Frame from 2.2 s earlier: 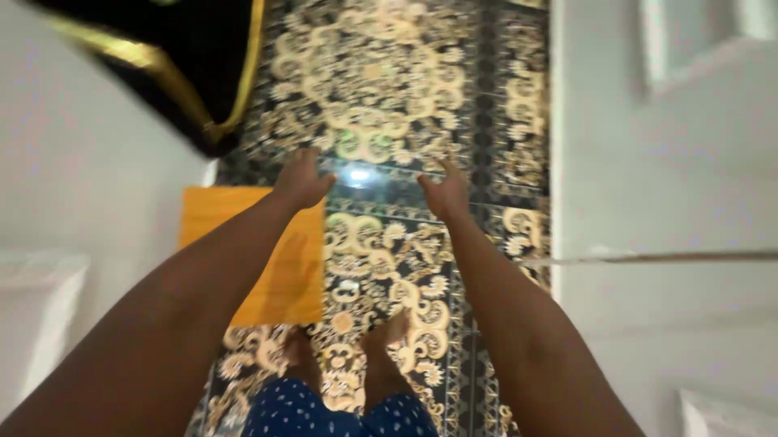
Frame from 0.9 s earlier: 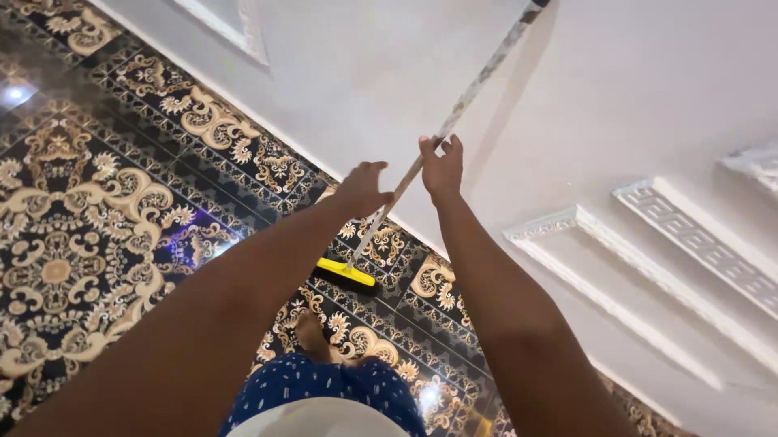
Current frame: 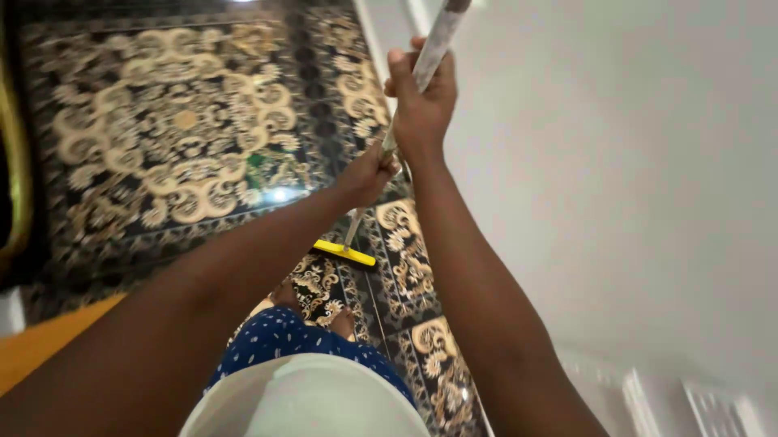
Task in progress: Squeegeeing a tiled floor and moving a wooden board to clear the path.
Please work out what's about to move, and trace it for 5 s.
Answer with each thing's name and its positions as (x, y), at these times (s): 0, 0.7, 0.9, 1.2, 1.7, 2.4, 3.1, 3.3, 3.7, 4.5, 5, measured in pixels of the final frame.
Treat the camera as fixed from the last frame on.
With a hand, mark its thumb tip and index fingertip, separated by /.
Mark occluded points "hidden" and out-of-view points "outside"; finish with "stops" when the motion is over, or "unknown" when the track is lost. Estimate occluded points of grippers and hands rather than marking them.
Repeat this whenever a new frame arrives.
long-handled broom with yellow and black head: (388, 148) (271, 245) (260, 246) (242, 273) (193, 282) (198, 315) (164, 332) (144, 319) (106, 374) (108, 375) (153, 367)
left hand: (394, 171)/(396, 162) (318, 230)/(314, 235) (311, 229)/(308, 230) (306, 248)/(299, 260) (264, 261)/(263, 258) (271, 294)/(265, 289) (239, 305)/(227, 317) (219, 293)/(210, 297) (229, 333)/(227, 323) (199, 330)/(193, 335) (212, 337)/(205, 348)
right hand: (396, 55)/(409, 43) (282, 184)/(289, 202) (274, 204)/(283, 213) (236, 210)/(238, 217) (166, 315)/(194, 317) (183, 341)/(207, 354) (111, 413)/(148, 417) (117, 406)/(149, 417) outside outside outside

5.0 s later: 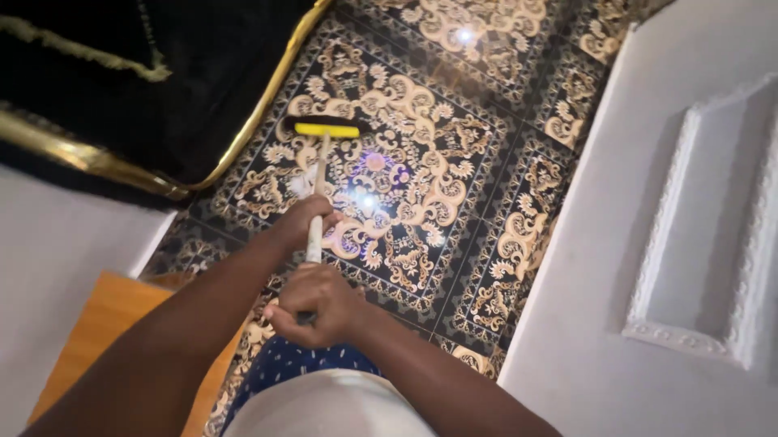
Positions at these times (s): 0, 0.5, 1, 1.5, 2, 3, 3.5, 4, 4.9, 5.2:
long-handled broom with yellow and black head: (317, 216) (376, 228) (440, 256) (438, 242) (448, 254) (467, 285) (442, 271) (468, 310) (461, 299) (458, 281)
left hand: (342, 220)/(329, 224) (391, 245)/(380, 246) (453, 258)/(435, 259) (453, 239)/(431, 240) (452, 256)/(433, 253) (479, 280)/(453, 281) (452, 276)/(430, 270) (457, 321)/(456, 310) (445, 318)/(452, 305) (465, 282)/(443, 272)
right hand: (270, 313)/(305, 323) (362, 288)/(387, 315) (506, 321)/(512, 343) (426, 323)/(447, 352) (447, 312)/(464, 340) (465, 378)/(487, 417) (397, 338)/(417, 362) (516, 371)/(519, 403) (482, 377)/(500, 402) (438, 346)/(462, 371)

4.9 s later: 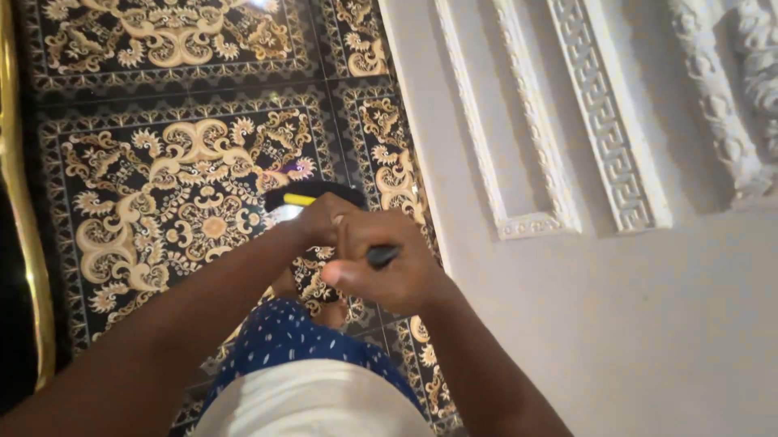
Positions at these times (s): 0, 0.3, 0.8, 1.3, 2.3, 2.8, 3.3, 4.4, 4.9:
long-handled broom with yellow and black head: (336, 220) (339, 208) (342, 222) (369, 217) (337, 211) (360, 200) (337, 190) (319, 195) (288, 192)
left hand: (364, 244)/(364, 229) (365, 204)/(345, 210) (368, 245)/(363, 231) (395, 206)/(383, 222) (366, 222)/(354, 218) (390, 196)/(378, 205) (362, 183)/(345, 192) (352, 195)/(348, 190) (325, 181)/(306, 191)
right hand: (333, 267)/(375, 274) (322, 271)/(361, 274) (332, 283)/(374, 292) (401, 281)/(434, 289) (324, 279)/(361, 284) (372, 260)/(409, 276) (322, 250)/(358, 259) (328, 228)/(366, 244) (254, 267)/(298, 269)

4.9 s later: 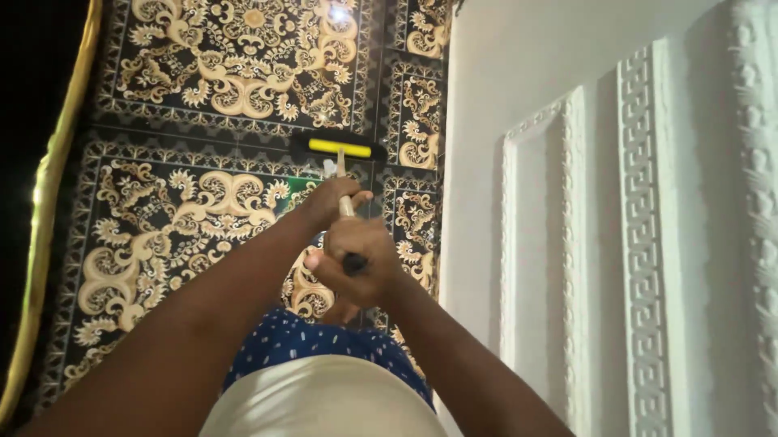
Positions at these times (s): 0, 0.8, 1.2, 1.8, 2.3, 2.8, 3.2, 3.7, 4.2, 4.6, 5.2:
long-handled broom with yellow and black head: (344, 200) (320, 208) (324, 218) (300, 215) (301, 209) (275, 197) (274, 210) (252, 199) (222, 200) (238, 200) (238, 198)
left hand: (372, 199)/(351, 204) (349, 201)/(331, 210) (350, 221)/(338, 220) (338, 217)/(324, 223) (338, 194)/(320, 212) (311, 185)/(295, 200) (325, 203)/(320, 208) (287, 186)/(279, 197) (285, 226)/(276, 227) (281, 191)/(265, 208) (275, 192)/(269, 200)
right hand: (315, 260)/(352, 271) (287, 297)/(329, 300) (323, 260)/(369, 272) (301, 244)/(344, 257) (278, 294)/(331, 286) (243, 273)/(291, 269) (249, 240)/(310, 235) (224, 270)/(270, 274) (155, 255)/(219, 254) (189, 263)/(236, 265) (179, 262)/(225, 263)

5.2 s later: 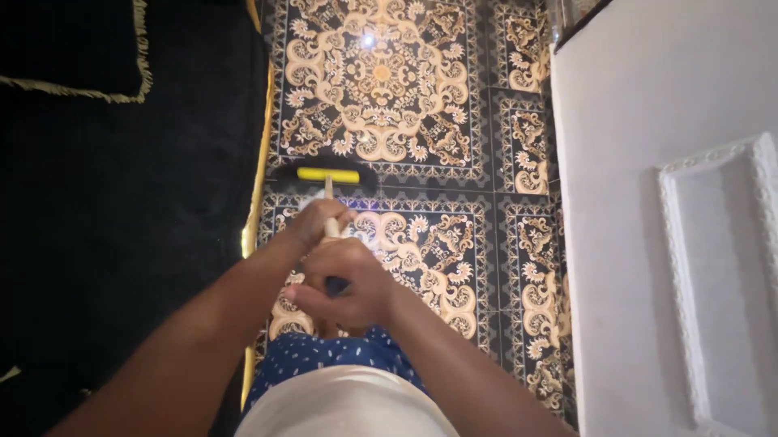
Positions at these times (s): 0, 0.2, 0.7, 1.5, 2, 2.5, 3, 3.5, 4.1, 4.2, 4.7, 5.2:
long-handled broom with yellow and black head: (331, 222) (335, 218) (323, 226) (369, 240) (403, 269) (416, 254) (408, 257) (421, 278) (442, 288) (440, 286) (435, 275) (434, 269)
left hand: (354, 215)/(345, 220) (359, 207)/(342, 218) (348, 226)/(332, 236) (386, 238)/(373, 239) (409, 270)/(398, 269) (432, 257)/(407, 256) (413, 270)/(402, 264) (431, 289)/(418, 282) (447, 293)/(434, 293) (435, 297)/(435, 292) (445, 278)/(423, 274) (438, 283)/(429, 273)
right hand: (291, 292)/(329, 299) (297, 302)/(338, 312) (288, 301)/(338, 306) (354, 302)/(375, 319) (434, 295)/(435, 315) (421, 319)/(444, 342) (414, 305)/(432, 329) (442, 312)/(462, 343) (494, 331)/(505, 359) (485, 321)/(498, 347) (431, 334)/(454, 357) (441, 296)/(463, 322)

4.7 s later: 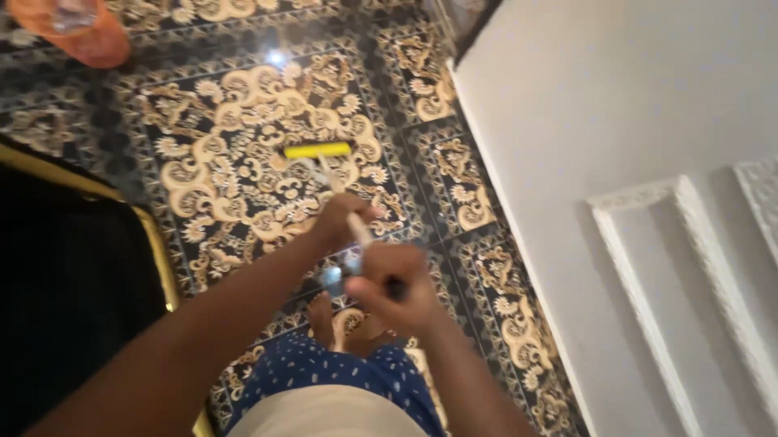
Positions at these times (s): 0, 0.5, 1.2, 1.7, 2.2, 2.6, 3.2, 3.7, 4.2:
long-handled broom with yellow and black head: (354, 220) (349, 215) (354, 226) (360, 223) (357, 211) (374, 222) (366, 196) (351, 196) (369, 199)
left hand: (377, 216)/(356, 221) (372, 224)/(361, 217) (382, 225)/(370, 226) (386, 207)/(369, 222) (382, 207)/(361, 213) (405, 233)/(397, 217) (390, 186)/(374, 195) (374, 194)/(361, 197) (402, 198)/(393, 208)
right hand: (349, 284)/(383, 294) (339, 244)/(375, 259) (343, 258)/(379, 273) (354, 265)/(394, 281) (340, 267)/(369, 281) (375, 238)/(397, 253) (374, 236)/(405, 256) (334, 254)/(371, 260) (369, 223)/(397, 232)

